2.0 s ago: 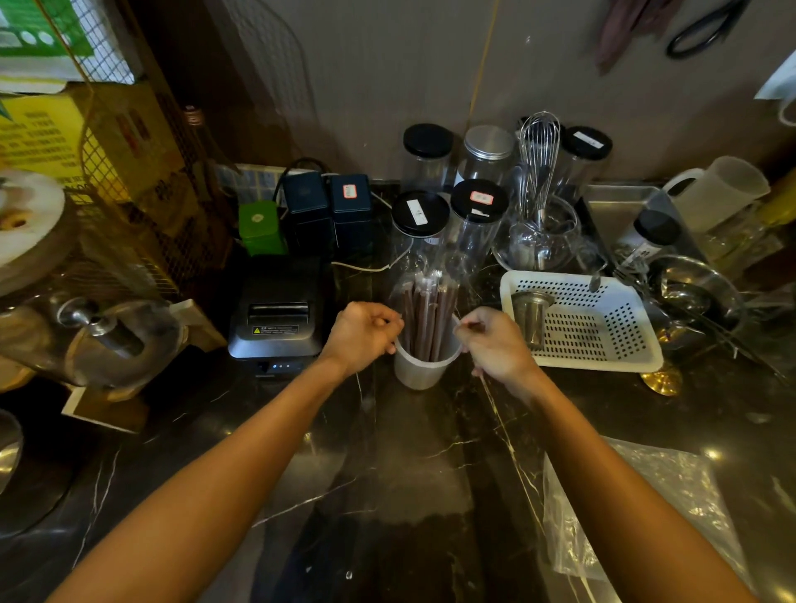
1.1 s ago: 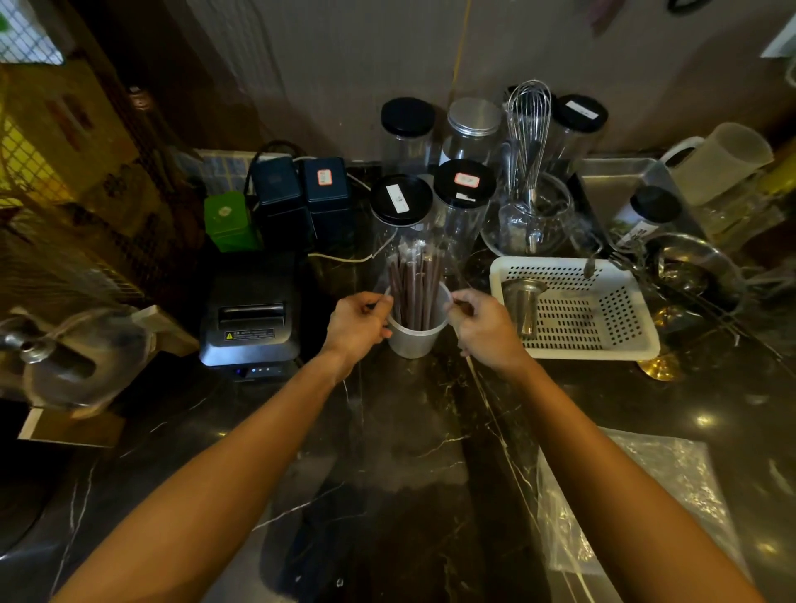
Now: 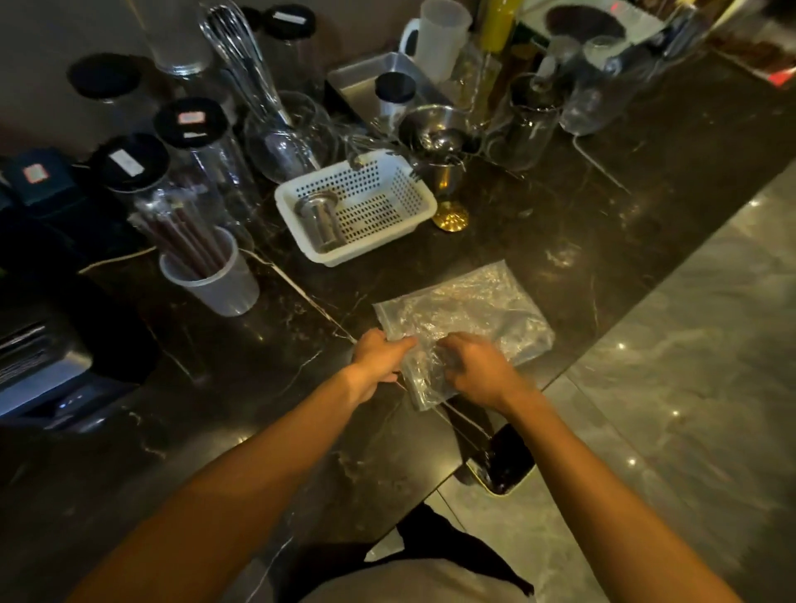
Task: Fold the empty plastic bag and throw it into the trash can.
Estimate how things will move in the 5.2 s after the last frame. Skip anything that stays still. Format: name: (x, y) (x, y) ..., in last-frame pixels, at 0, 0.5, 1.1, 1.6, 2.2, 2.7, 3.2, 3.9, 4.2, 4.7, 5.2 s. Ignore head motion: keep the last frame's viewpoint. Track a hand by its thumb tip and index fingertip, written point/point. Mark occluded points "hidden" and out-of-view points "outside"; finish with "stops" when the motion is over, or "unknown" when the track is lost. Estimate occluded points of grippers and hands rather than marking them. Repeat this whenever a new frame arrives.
clear plastic bag: (465, 326) (474, 329) (344, 305) (266, 349) (251, 361) (262, 368) (259, 339) (262, 341) (257, 322) (239, 326) (207, 322)
left hand: (416, 335)/(406, 338) (419, 332)/(416, 340) (310, 288)/(283, 276) (202, 289)/(201, 281) (188, 295)/(206, 286) (198, 303)/(220, 297) (212, 319)/(229, 323) (234, 334)/(205, 276) (218, 318)/(215, 308) (174, 282)/(187, 279) (139, 285)/(156, 284)
right hand: (445, 373)/(438, 344) (429, 416)/(438, 341) (370, 327)/(367, 327) (320, 263)/(306, 255) (303, 269)/(295, 278) (319, 299)/(322, 316) (332, 298)/(330, 316) (334, 303)/(331, 259) (339, 292)/(327, 294) (316, 289)/(314, 302) (308, 300)/(316, 300)

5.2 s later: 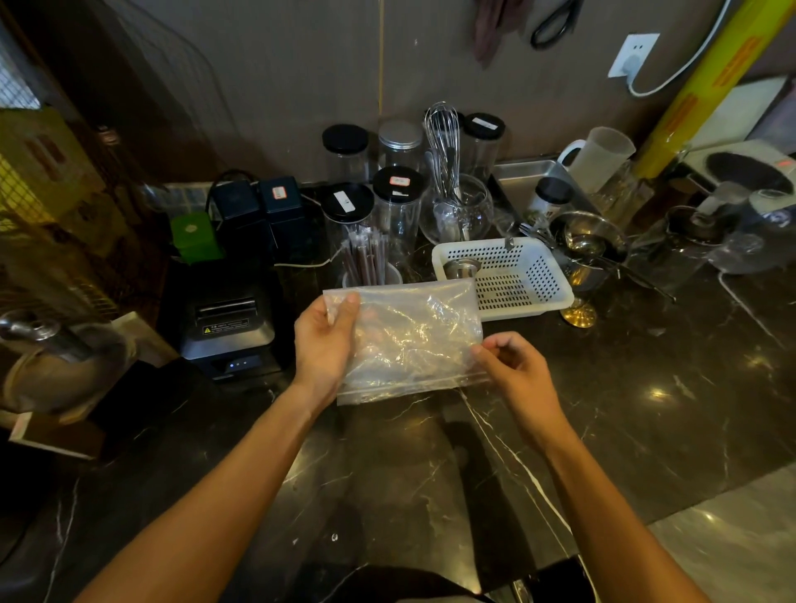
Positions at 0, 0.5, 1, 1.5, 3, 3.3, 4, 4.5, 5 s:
clear plastic bag: (405, 341) (405, 337) (433, 339) (437, 380) (470, 394) (487, 397) (531, 423) (644, 496) outside
left hand: (350, 295)/(360, 298) (347, 293)/(356, 296) (389, 335)/(390, 317) (419, 349)/(431, 329) (416, 363)/(428, 374) (446, 353)/(461, 337) (506, 422)/(510, 386) (616, 482)/(619, 456) (734, 586)/(739, 571)
right hand: (477, 349)/(475, 351) (481, 358)/(477, 365) (490, 340)/(483, 335) (459, 366)/(455, 351) (535, 357)/(502, 357) (531, 395)/(517, 385) (562, 448)/(549, 443) (683, 540)/(679, 543) outside

